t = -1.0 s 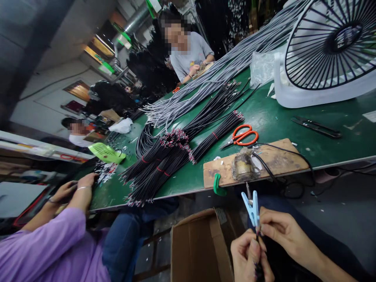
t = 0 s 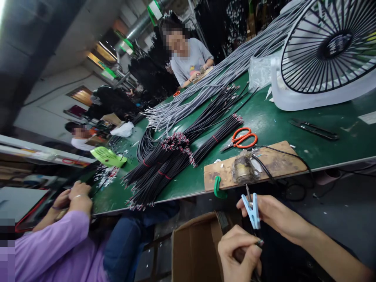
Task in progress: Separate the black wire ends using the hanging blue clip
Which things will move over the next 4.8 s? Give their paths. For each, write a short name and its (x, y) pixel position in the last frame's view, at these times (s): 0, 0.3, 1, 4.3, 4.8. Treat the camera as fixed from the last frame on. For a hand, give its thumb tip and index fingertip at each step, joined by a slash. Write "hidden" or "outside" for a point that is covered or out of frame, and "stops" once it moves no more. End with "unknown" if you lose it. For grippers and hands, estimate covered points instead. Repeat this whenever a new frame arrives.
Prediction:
bundle of black wires: hidden hidden hidden (277, 226) (272, 237)
single black wire: (256, 257) (255, 245) (191, 276) hidden hidden
left hand: (259, 246)/(261, 245) (257, 234)/(263, 237) outside unknown

